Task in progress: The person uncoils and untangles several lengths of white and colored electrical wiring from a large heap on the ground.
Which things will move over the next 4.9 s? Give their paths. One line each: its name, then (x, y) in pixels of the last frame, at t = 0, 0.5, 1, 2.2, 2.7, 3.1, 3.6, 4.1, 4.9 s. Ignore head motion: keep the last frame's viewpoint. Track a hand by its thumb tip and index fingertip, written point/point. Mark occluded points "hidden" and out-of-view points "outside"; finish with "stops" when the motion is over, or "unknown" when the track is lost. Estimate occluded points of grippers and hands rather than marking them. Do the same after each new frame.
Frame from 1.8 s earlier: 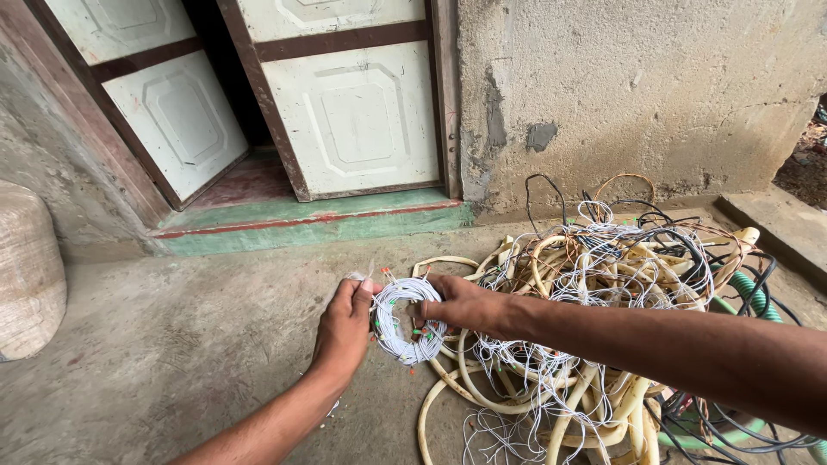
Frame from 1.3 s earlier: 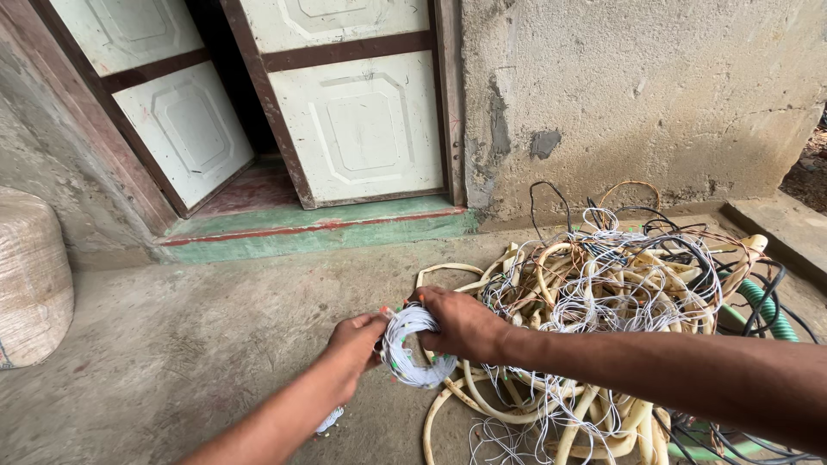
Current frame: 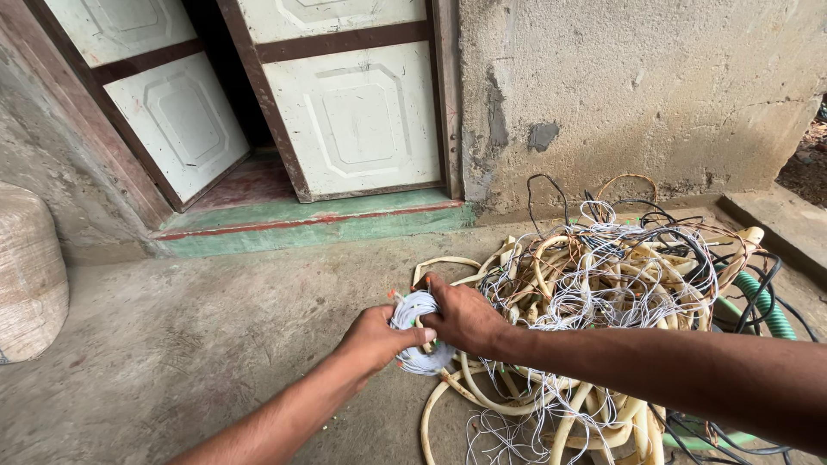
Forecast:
large coil of white string-light wire: (421, 333) (410, 353) (422, 370) (405, 395) (404, 395) (398, 410) (405, 406) (402, 401) (400, 389)
left hand: (430, 333)/(425, 322) (405, 349)/(406, 340) (415, 361)/(423, 352) (417, 368)/(408, 372) (412, 369)/(406, 370) (423, 356)/(397, 384) (423, 358)/(421, 358) (414, 345)/(417, 349) (408, 340)/(409, 343)
right hand: (428, 319)/(433, 297) (408, 339)/(365, 299) (418, 359)/(408, 339) (434, 350)/(420, 344) (431, 326)/(408, 313) (423, 340)/(408, 338) (429, 331)/(423, 323) (438, 346)/(431, 346) (424, 342)/(427, 339)

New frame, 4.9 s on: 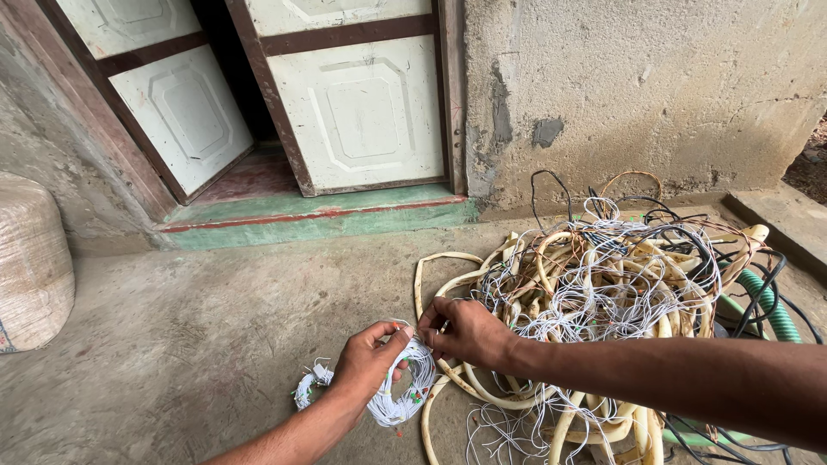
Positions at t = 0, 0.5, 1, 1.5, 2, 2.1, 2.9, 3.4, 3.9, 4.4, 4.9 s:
right hand: (425, 336)/(428, 333) (427, 324)/(437, 320) (426, 322)/(432, 321) (426, 325)/(433, 322) (425, 329)/(434, 320) (425, 325)/(426, 317) (423, 337)/(422, 333) (430, 339)/(434, 333) (424, 329)/(432, 322) stops

